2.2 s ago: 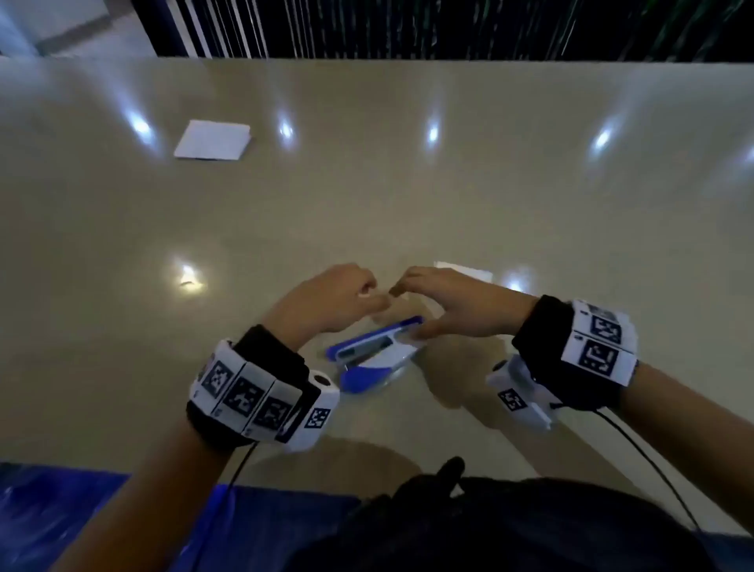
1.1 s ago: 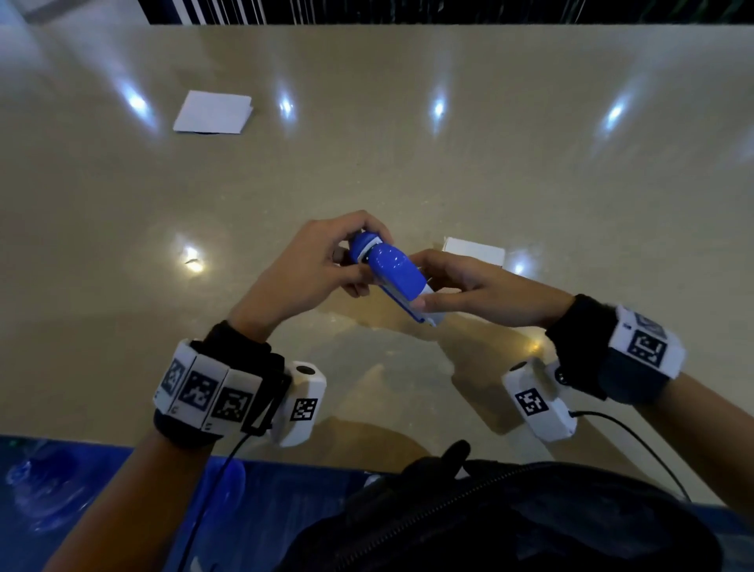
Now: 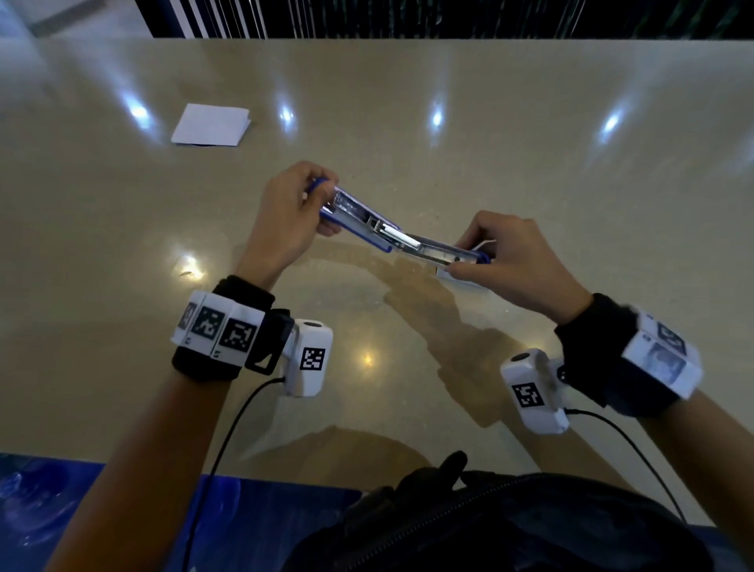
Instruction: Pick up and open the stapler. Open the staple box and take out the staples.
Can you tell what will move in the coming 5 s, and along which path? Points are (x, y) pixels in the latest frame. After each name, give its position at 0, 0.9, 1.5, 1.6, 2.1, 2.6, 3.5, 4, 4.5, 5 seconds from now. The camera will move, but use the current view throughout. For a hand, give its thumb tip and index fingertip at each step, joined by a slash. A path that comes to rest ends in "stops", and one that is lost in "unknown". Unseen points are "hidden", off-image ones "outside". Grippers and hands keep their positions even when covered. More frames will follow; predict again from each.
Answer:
blue and white stapler: (398, 237) (416, 222) (395, 259) (397, 258) (404, 257) (412, 266) stops
small white staple box: (457, 275) (457, 275) (457, 275) (457, 275) (457, 275) (477, 258) (502, 211) (509, 206) (512, 206) (503, 210)
left hand: (329, 180)/(336, 180) (337, 227)/(346, 226) (398, 316)/(397, 309) (404, 320)/(392, 310) (395, 322)/(396, 233) (371, 250)/(399, 223) (465, 236)/(458, 212) (472, 234)/(462, 206) (474, 230)/(467, 210) (465, 224)/(463, 201)
right hand: (448, 267)/(461, 254) (465, 229)/(461, 210) (394, 223)/(382, 210) (391, 226)/(378, 211) (398, 230)/(388, 210) (447, 286)/(451, 259) (446, 246)/(465, 229) (449, 237)/(469, 224) (451, 234)/(472, 219) (445, 233)/(468, 218)

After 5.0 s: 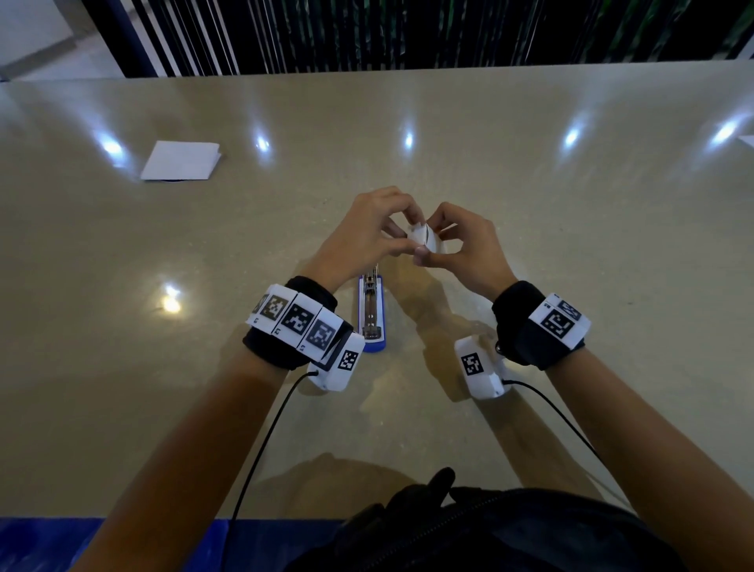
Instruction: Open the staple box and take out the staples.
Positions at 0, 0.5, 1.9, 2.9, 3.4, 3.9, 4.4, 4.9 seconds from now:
small white staple box: (425, 241) (424, 244) (396, 220) (405, 217) (403, 206) (405, 204) (398, 208) (395, 215)
left hand: (425, 245)/(422, 224) (407, 214)/(415, 192) (396, 201)/(415, 195) (396, 194)/(415, 183) (422, 199)/(415, 198) (424, 195)/(417, 202) (411, 188)/(417, 207) (417, 241)/(415, 209)
right hand: (408, 254)/(429, 238) (410, 254)/(434, 237) (417, 214)/(416, 217) (411, 226)/(418, 197) (414, 231)/(423, 210) (426, 224)/(424, 212) (436, 213)/(434, 199) (427, 205)/(422, 194)

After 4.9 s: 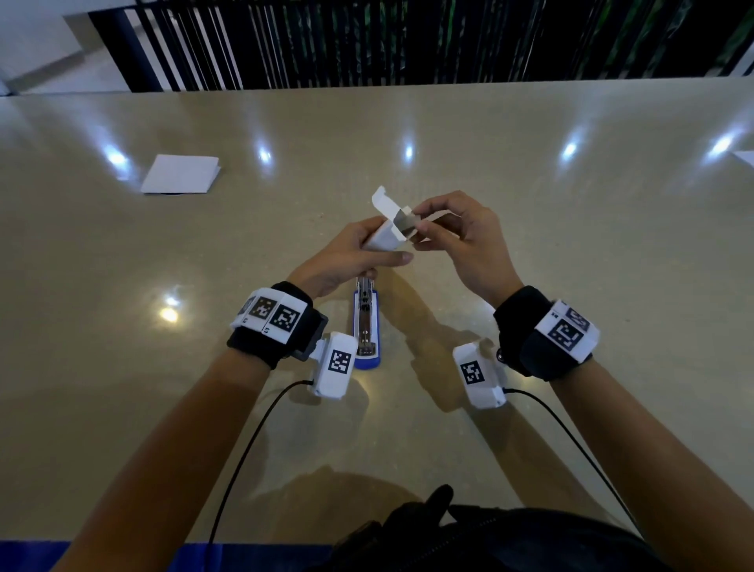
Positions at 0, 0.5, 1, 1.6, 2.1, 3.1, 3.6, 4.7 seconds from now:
small white staple box: (389, 232) (388, 232) (391, 234) (387, 242) (367, 231) (370, 237) (371, 238) (381, 219)
strip of metal staples: (406, 222) (397, 215) (402, 217) (407, 218) (415, 220) (412, 213) (416, 215) (424, 219)
left hand: (412, 258)/(411, 226) (412, 249)/(414, 233) (414, 251)/(415, 238) (412, 252)/(410, 242) (398, 220)/(401, 226) (400, 224)/(398, 230) (404, 228)/(402, 231) (413, 228)/(412, 218)
right hand: (421, 222)/(417, 211) (403, 223)/(407, 212) (407, 208)/(405, 208) (420, 201)/(415, 195) (434, 205)/(425, 200) (400, 237)/(417, 199) (412, 226)/(427, 199) (416, 181)/(422, 180)

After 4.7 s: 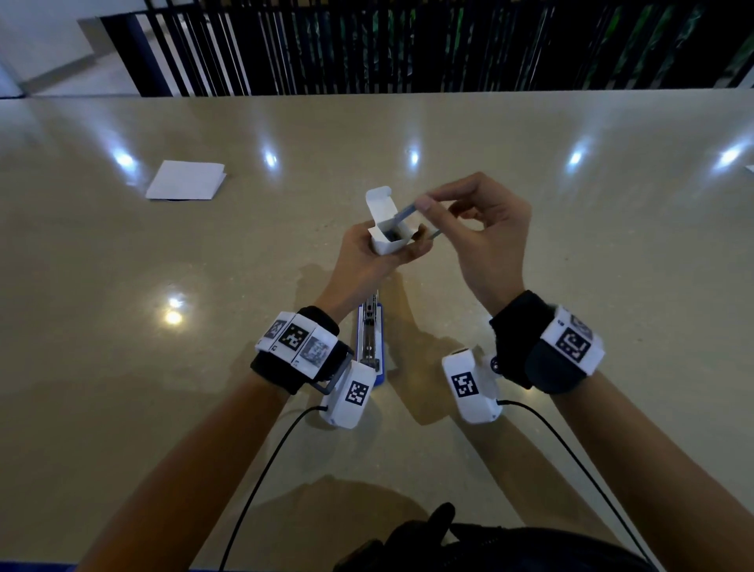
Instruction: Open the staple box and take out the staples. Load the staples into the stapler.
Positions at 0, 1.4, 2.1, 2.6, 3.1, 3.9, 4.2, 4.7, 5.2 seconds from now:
small white staple box: (389, 233) (360, 236) (357, 230) (354, 234) (371, 245) (462, 329) (431, 352) stops
strip of metal staples: (432, 235) hidden hidden (434, 225) (440, 233) (516, 223) (467, 245) (375, 279) (369, 320)
strip of metal staples: (402, 216) (385, 222) hidden hidden hidden hidden hidden hidden hidden
left hand: (421, 244)/(420, 233) (401, 232)/(397, 215) (402, 229)/(400, 221) (410, 230)/(407, 230) (420, 242)/(415, 237) (468, 319)/(454, 301) (419, 238)/(425, 247) (376, 260)/(380, 279) (365, 341)/(366, 299)
right hand: (426, 198)/(432, 197) (393, 210)/(405, 225) (385, 222)/(385, 225) (422, 224)/(434, 204) (431, 233)/(419, 238) (517, 218)/(506, 232) (466, 244)/(460, 250) (364, 309)/(375, 264) (368, 351)/(367, 310)

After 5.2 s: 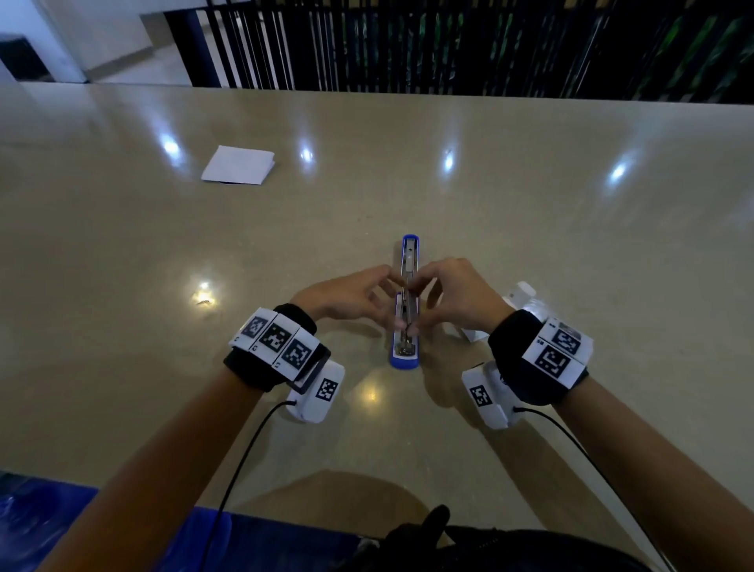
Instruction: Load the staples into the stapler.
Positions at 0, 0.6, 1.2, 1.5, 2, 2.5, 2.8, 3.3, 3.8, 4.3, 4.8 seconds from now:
left hand: (403, 325)/(405, 286) (390, 345)/(407, 299) (404, 318)/(401, 314) (406, 316)/(400, 318) (404, 301)/(402, 303) (406, 296)/(404, 308) (405, 293)/(405, 308) (401, 298)/(402, 304) (406, 311)/(403, 307) stops
right hand: (405, 334)/(406, 296) (400, 343)/(405, 322) (400, 342)/(404, 318) (403, 336)/(404, 312) (394, 339)/(409, 309) (398, 332)/(404, 301) (398, 334)/(399, 298) (401, 338)/(405, 301) (403, 339)/(405, 310) stops

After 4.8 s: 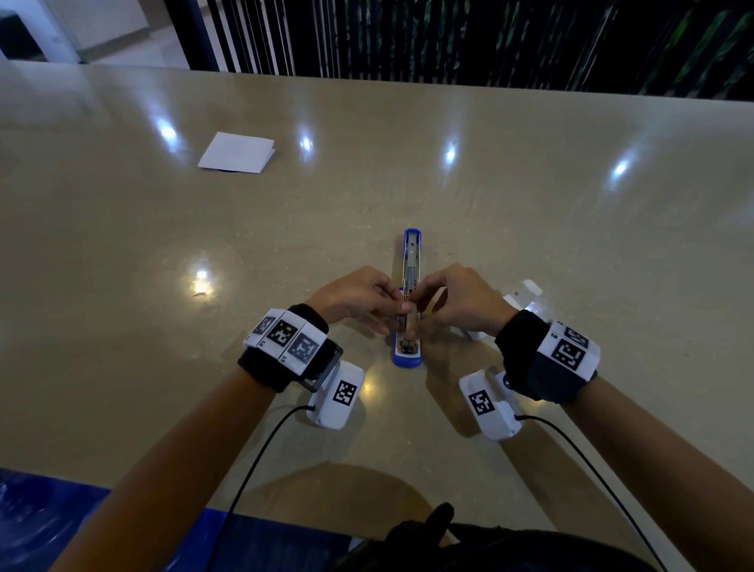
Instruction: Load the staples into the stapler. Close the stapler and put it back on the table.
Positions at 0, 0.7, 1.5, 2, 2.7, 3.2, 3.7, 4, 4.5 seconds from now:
blue and white stapler: (409, 298) (409, 298) (411, 298) (400, 288) (366, 304) (365, 305) (383, 301) (419, 285) (435, 272)
left hand: (410, 305)/(408, 303) (411, 308)/(407, 305) (429, 358)/(403, 311) (358, 329)/(362, 299) (360, 329)/(357, 298) (356, 330)/(358, 298) (381, 319)/(378, 293) (415, 302)/(412, 280) (429, 289)/(428, 267)
right hand: (404, 334)/(407, 304) (404, 334)/(405, 303) (419, 264)/(435, 237) (449, 256)/(456, 253) (375, 290)/(366, 273) (382, 305)/(364, 294) (412, 295)/(388, 283) (460, 288)/(436, 273) (472, 291)/(454, 264)

